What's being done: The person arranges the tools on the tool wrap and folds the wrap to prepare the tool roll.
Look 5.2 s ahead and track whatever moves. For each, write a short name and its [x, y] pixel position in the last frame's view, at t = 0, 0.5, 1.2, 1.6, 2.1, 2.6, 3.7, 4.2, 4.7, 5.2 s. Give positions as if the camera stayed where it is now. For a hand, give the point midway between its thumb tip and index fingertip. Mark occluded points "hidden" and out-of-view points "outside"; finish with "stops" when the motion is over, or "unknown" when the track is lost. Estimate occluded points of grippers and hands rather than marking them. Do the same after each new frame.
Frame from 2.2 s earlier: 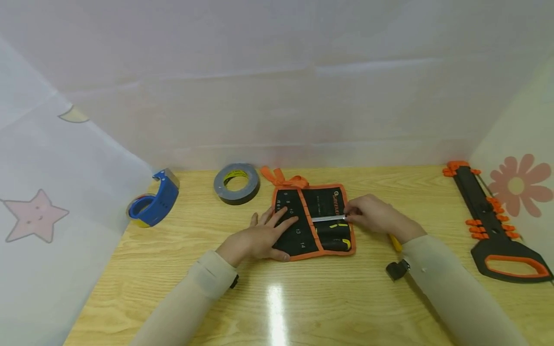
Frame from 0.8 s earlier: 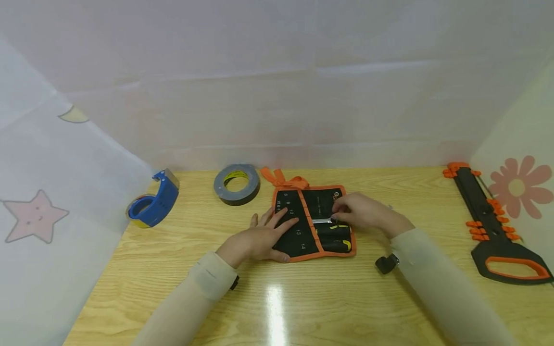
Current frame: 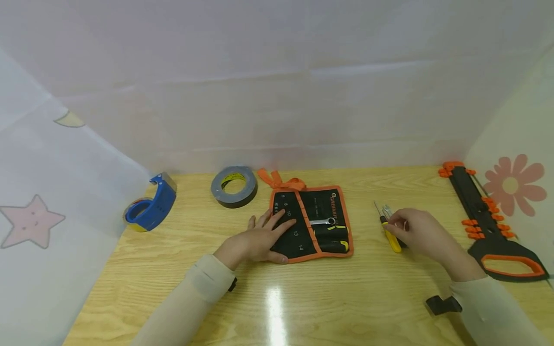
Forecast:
yellow-handled screwdriver: [390, 235] [388, 232] [384, 221] [380, 216] [362, 212] [345, 210] [329, 209] [321, 210] stops
right hand: [378, 228] [381, 239] [383, 231] [377, 224] [360, 216] [342, 213] [326, 210] [320, 212] [314, 212] [319, 209]

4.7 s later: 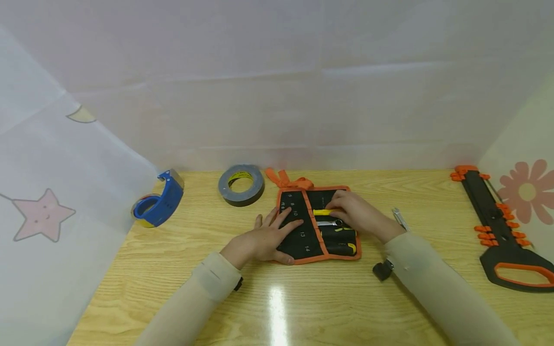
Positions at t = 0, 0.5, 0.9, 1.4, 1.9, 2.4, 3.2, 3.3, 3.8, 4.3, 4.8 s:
slim black screwdriver: [411, 245] [411, 245] [411, 245] [411, 245] [411, 245] [407, 235] [401, 228] [399, 226] [388, 222] [370, 213] [356, 206]
right hand: [321, 213] [326, 210] [350, 213] [382, 223] [400, 235] [402, 246] [399, 236] [398, 234] [386, 227] [368, 216] [353, 209]

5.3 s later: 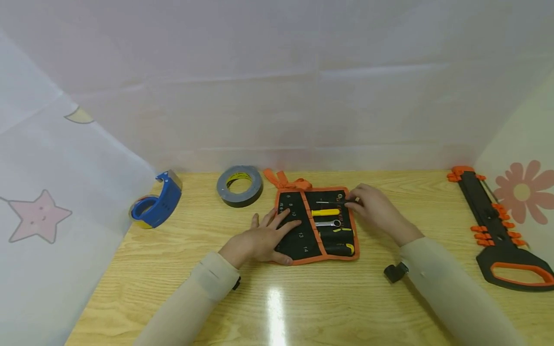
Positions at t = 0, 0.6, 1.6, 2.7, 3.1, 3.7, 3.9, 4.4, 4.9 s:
slim black screwdriver: [343, 202] [329, 203] [316, 206] [323, 205] stops
right hand: [339, 205] [327, 202] [309, 203] [351, 209] [373, 218] [395, 232] [400, 236] [402, 238] [405, 236]

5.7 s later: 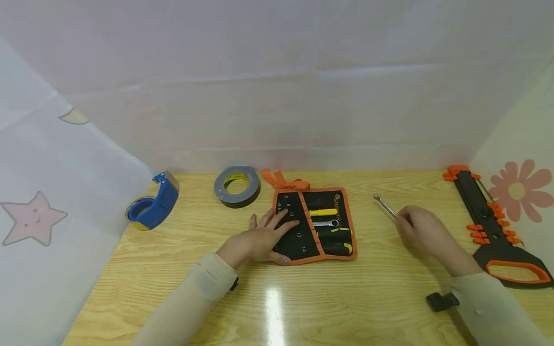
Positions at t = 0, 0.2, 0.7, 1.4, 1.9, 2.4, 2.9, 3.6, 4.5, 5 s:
small silver wrench: [387, 208] [378, 204] [359, 200] [330, 197] [320, 196] [322, 194] [321, 195] [312, 195] stops
right hand: [390, 219] [382, 214] [362, 205] [333, 201] [323, 199] [325, 197] [324, 196] [310, 197] [311, 197] [337, 225]

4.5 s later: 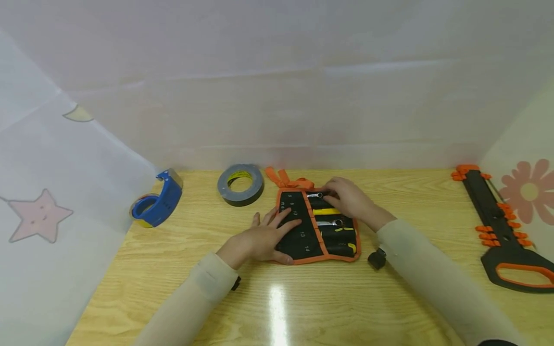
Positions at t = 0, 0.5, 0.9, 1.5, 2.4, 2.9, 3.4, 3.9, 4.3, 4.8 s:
black and orange tool wrap: [318, 226] [318, 226] [317, 226] [317, 222] [316, 220] stops
left hand: [290, 241] [282, 249] [277, 260] [276, 245] [282, 237] [284, 233] [287, 232] [287, 233] [289, 227] [288, 222]
right hand: [315, 196] [341, 225] [342, 253] [339, 251] [340, 240] [332, 241] [333, 236] [332, 227] stops

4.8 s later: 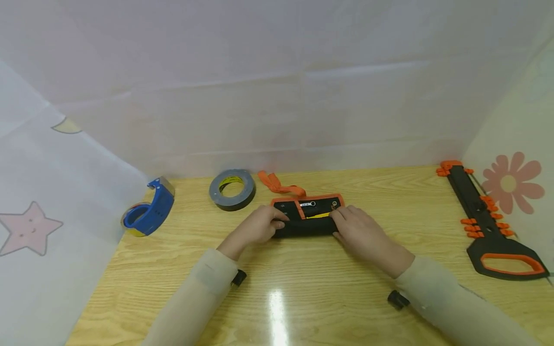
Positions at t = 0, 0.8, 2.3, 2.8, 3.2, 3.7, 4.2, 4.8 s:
black and orange tool wrap: [306, 216] [306, 215] [304, 212] [304, 208] [305, 205] [309, 203] [310, 202] hidden
left hand: [280, 224] [280, 226] [276, 210] [276, 201] [280, 201] stops
right hand: [325, 225] [324, 217] [324, 207] [322, 200] [321, 196] [324, 193] [325, 198] unknown

